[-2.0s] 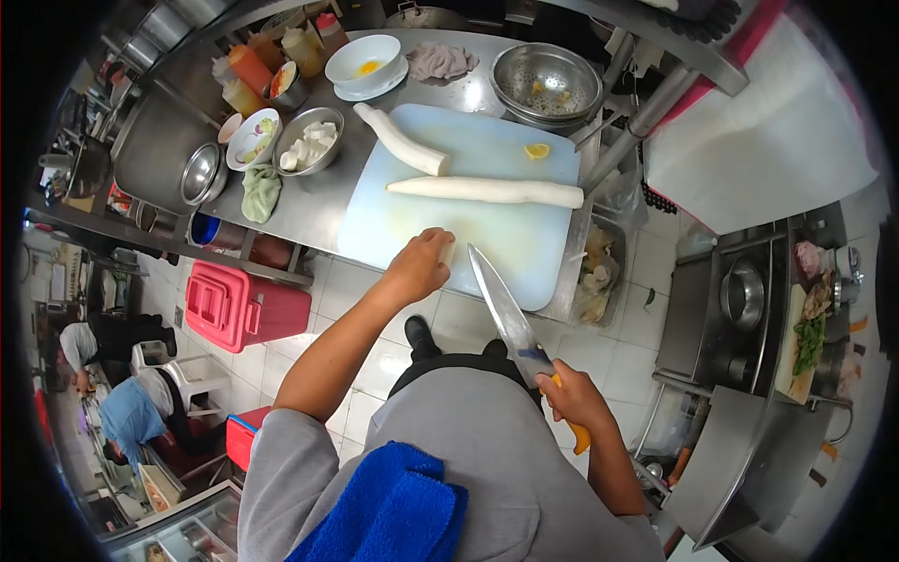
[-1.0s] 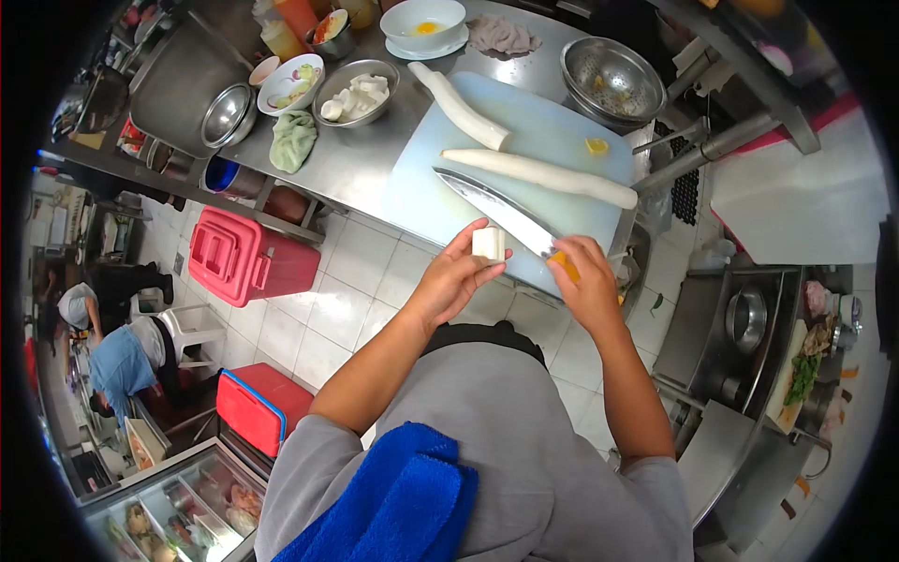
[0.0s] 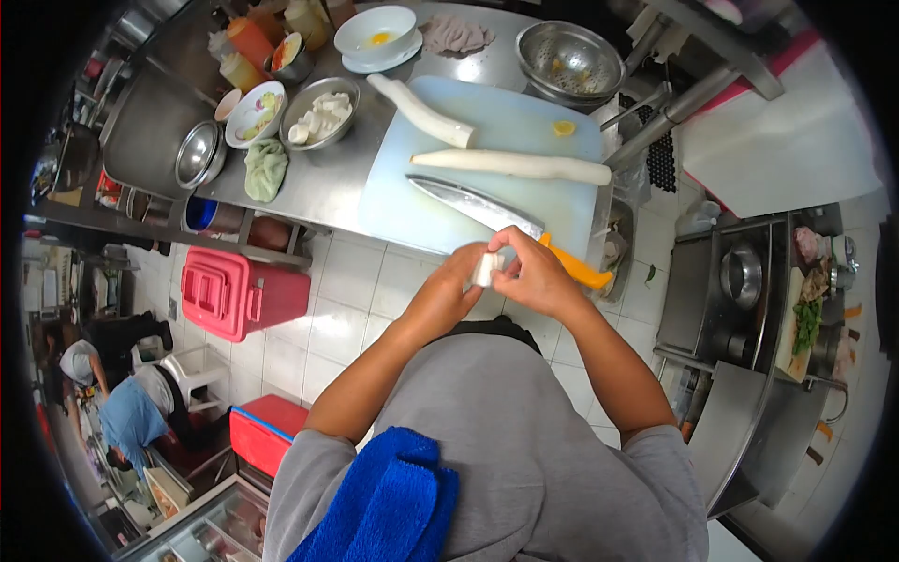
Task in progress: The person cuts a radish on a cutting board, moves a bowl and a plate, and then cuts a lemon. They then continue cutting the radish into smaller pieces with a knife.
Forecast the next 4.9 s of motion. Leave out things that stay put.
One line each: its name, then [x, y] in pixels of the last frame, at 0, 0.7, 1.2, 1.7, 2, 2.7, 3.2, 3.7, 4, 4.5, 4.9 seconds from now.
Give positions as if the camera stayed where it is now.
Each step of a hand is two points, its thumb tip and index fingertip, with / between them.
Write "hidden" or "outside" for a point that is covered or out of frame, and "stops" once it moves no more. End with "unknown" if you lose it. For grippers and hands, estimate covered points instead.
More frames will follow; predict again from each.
chef's knife with yellow-orange handle: [511, 221] [511, 221] [511, 221] [536, 239] [581, 286] [546, 311] [544, 310] [545, 312] [542, 305] [538, 305] [548, 313]
small white radish piece: [486, 268] [471, 273] [431, 247] [437, 238] [483, 225] stops
left hand: [479, 282]/[488, 242] [458, 279]/[484, 250] [435, 262]/[434, 225] [441, 251]/[436, 222] [478, 241]/[476, 219] [479, 240]/[491, 217] stops
right hand: [495, 273]/[496, 249] [491, 273]/[499, 260] [613, 222]/[621, 211] [573, 275]/[577, 261] [595, 318]/[595, 326] [563, 330]/[569, 340] [563, 334]/[570, 343] [564, 338]/[572, 338] [559, 334]/[571, 336] [554, 330]/[566, 333] [566, 337]/[575, 341]

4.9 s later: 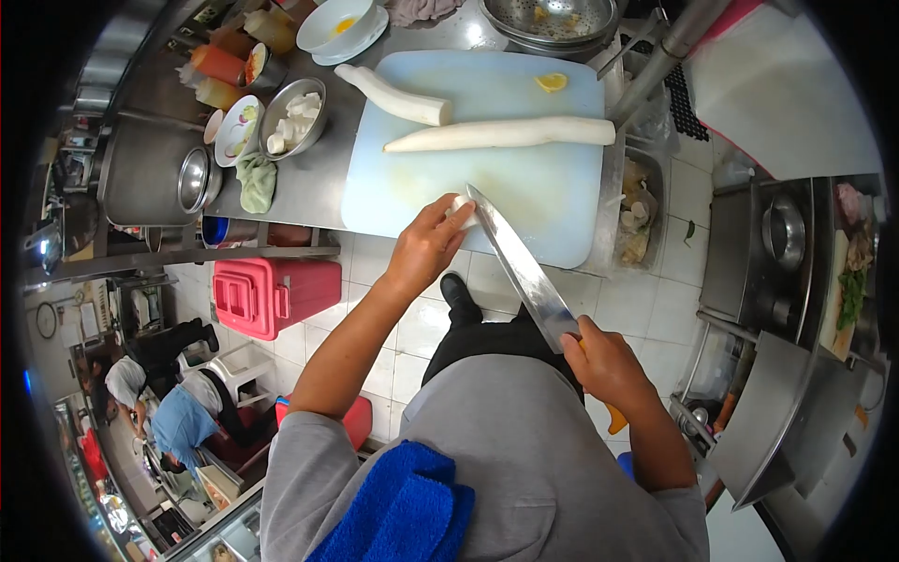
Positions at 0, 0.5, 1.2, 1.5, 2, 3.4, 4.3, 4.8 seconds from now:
chef's knife with yellow-orange handle: [546, 305] [546, 300] [554, 296] [559, 296] [594, 304] [610, 311] [597, 320] [585, 313]
small white radish piece: [464, 211] [463, 211] [463, 212] [465, 214] [459, 219] hidden hidden [484, 204]
left hand: [461, 231]/[472, 202] [460, 230]/[472, 201] [460, 231]/[470, 201] [458, 233]/[472, 194] [547, 253]/[567, 215] [474, 228]/[466, 196] [477, 225]/[481, 208] [482, 224]/[491, 198]
right hand: [565, 334]/[579, 336] [558, 327]/[572, 336] [566, 317]/[570, 324] [575, 320]/[576, 327] [610, 330]/[610, 336] [626, 334]/[626, 326] [607, 336]/[609, 337] [592, 338]/[597, 344]

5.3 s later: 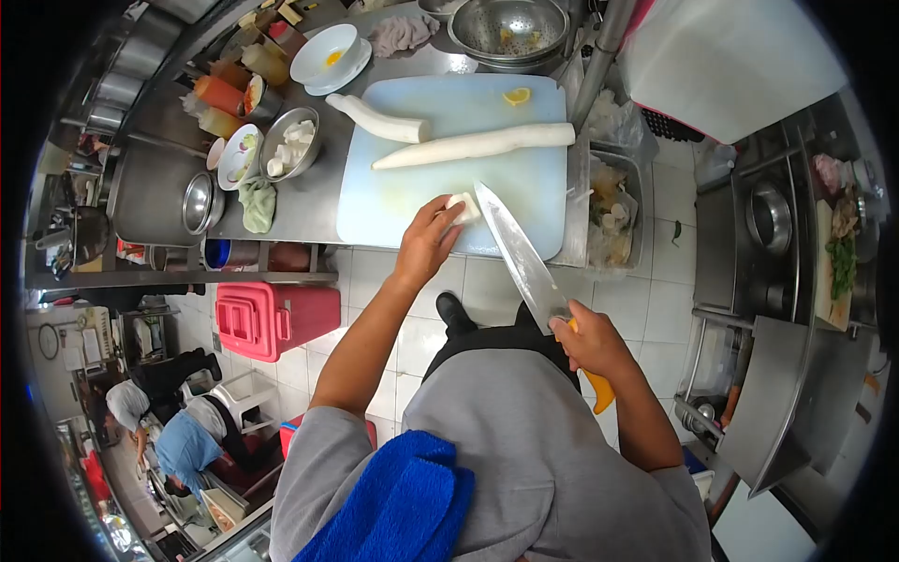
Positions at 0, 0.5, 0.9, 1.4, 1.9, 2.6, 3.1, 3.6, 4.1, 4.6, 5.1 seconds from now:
right hand: [553, 319]/[569, 329] [550, 317]/[565, 325] [552, 318]/[567, 321] [544, 320]/[561, 320] [548, 318]/[564, 318] [551, 319]/[563, 325] [546, 306]/[557, 316] [557, 299]/[560, 309] [567, 319]/[578, 329] [557, 314]/[571, 323] [556, 315]/[572, 324]

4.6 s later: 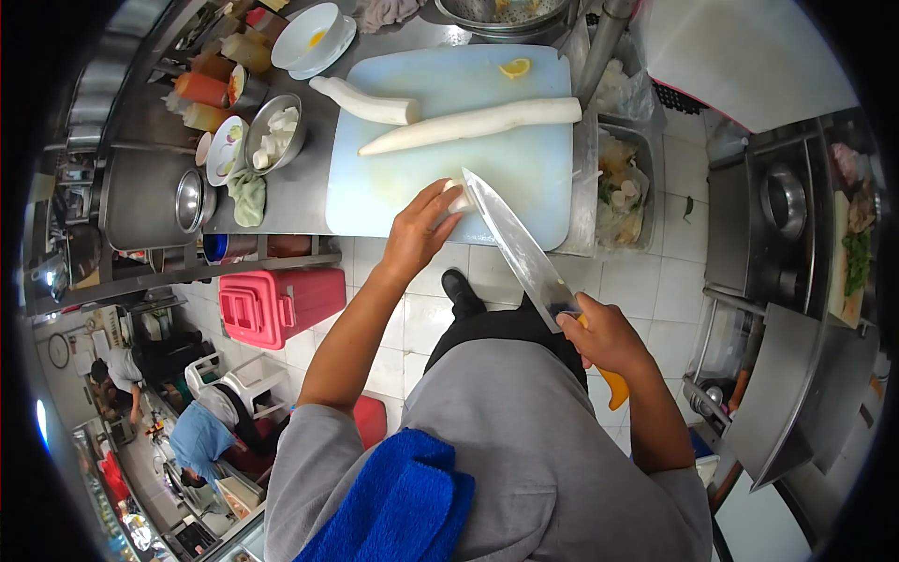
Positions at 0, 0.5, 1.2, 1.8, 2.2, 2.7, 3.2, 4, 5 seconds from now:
left hand: [458, 212]/[459, 184] [458, 212]/[462, 183] [458, 211]/[462, 185] [458, 210]/[461, 184] [458, 211]/[465, 184] [458, 211]/[466, 184] [457, 213]/[447, 170] [474, 218]/[496, 179] [468, 213]/[478, 182]

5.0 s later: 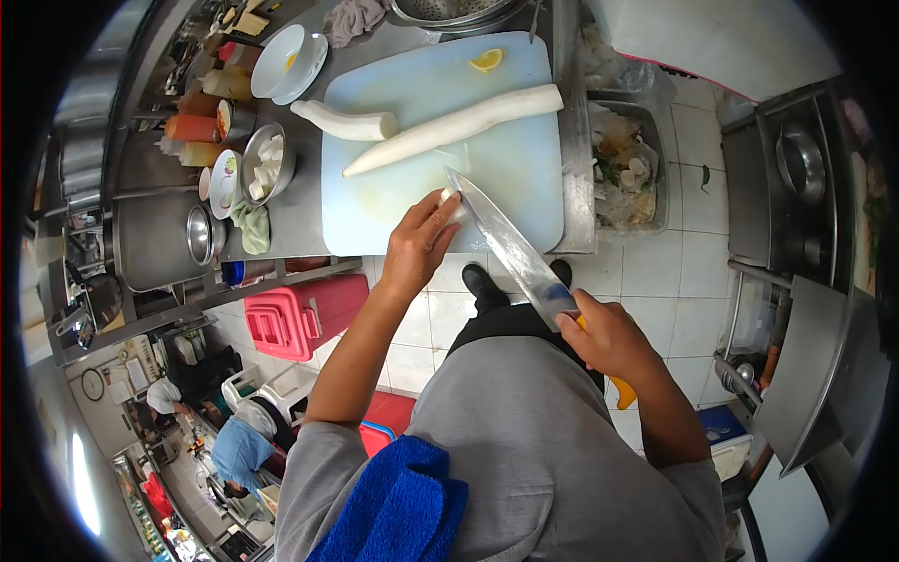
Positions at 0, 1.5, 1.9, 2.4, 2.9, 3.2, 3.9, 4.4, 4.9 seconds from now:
chef's knife with yellow-orange handle: [542, 287] [550, 287] [542, 277] [589, 273] [582, 266] [609, 302] [494, 302] [483, 309] [480, 315]
small white radish piece: [452, 205] [453, 204] [453, 203] [450, 201] [436, 189] [439, 189] [392, 215] stops
left hand: [455, 224]/[459, 192] [455, 222]/[460, 190] [454, 222]/[461, 190] [449, 213]/[439, 176] [438, 208]/[425, 170] [441, 208]/[426, 171] [392, 221]/[377, 206] [396, 229]/[391, 211] [395, 228]/[391, 207]
right hand: [561, 316]/[579, 317] [568, 318]/[588, 319] [554, 302]/[570, 310] [598, 310]/[598, 315] [594, 347]/[603, 310] [615, 366]/[617, 335] [517, 355]/[536, 342] [507, 357]/[526, 347] [502, 365]/[521, 358]

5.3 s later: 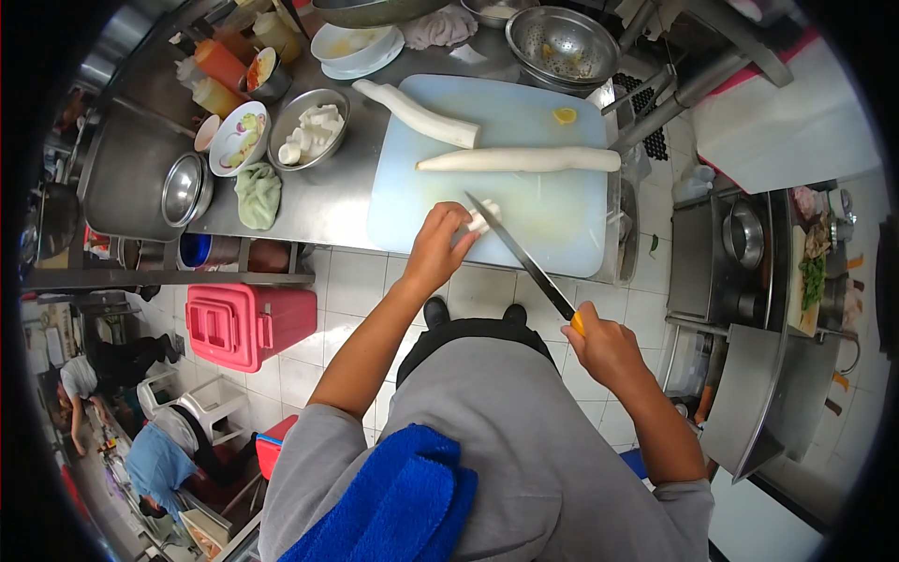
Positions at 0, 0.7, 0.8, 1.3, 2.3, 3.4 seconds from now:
chef's knife with yellow-orange handle: [549, 294] [562, 321] [558, 317] [597, 288] [580, 322] [586, 332]
small white radish piece: [479, 219] [476, 223] [476, 223] [490, 211] [314, 117] hidden
left hand: [474, 231]/[470, 213] [473, 231]/[471, 217] [471, 231]/[470, 215] [499, 231]/[490, 197] [316, 124]/[303, 106] [431, 134]/[451, 111]
right hand: [564, 329]/[586, 323] [579, 364]/[601, 357] [574, 359]/[594, 353] [605, 340]/[619, 338] [585, 364]/[591, 365] [588, 370]/[596, 371]

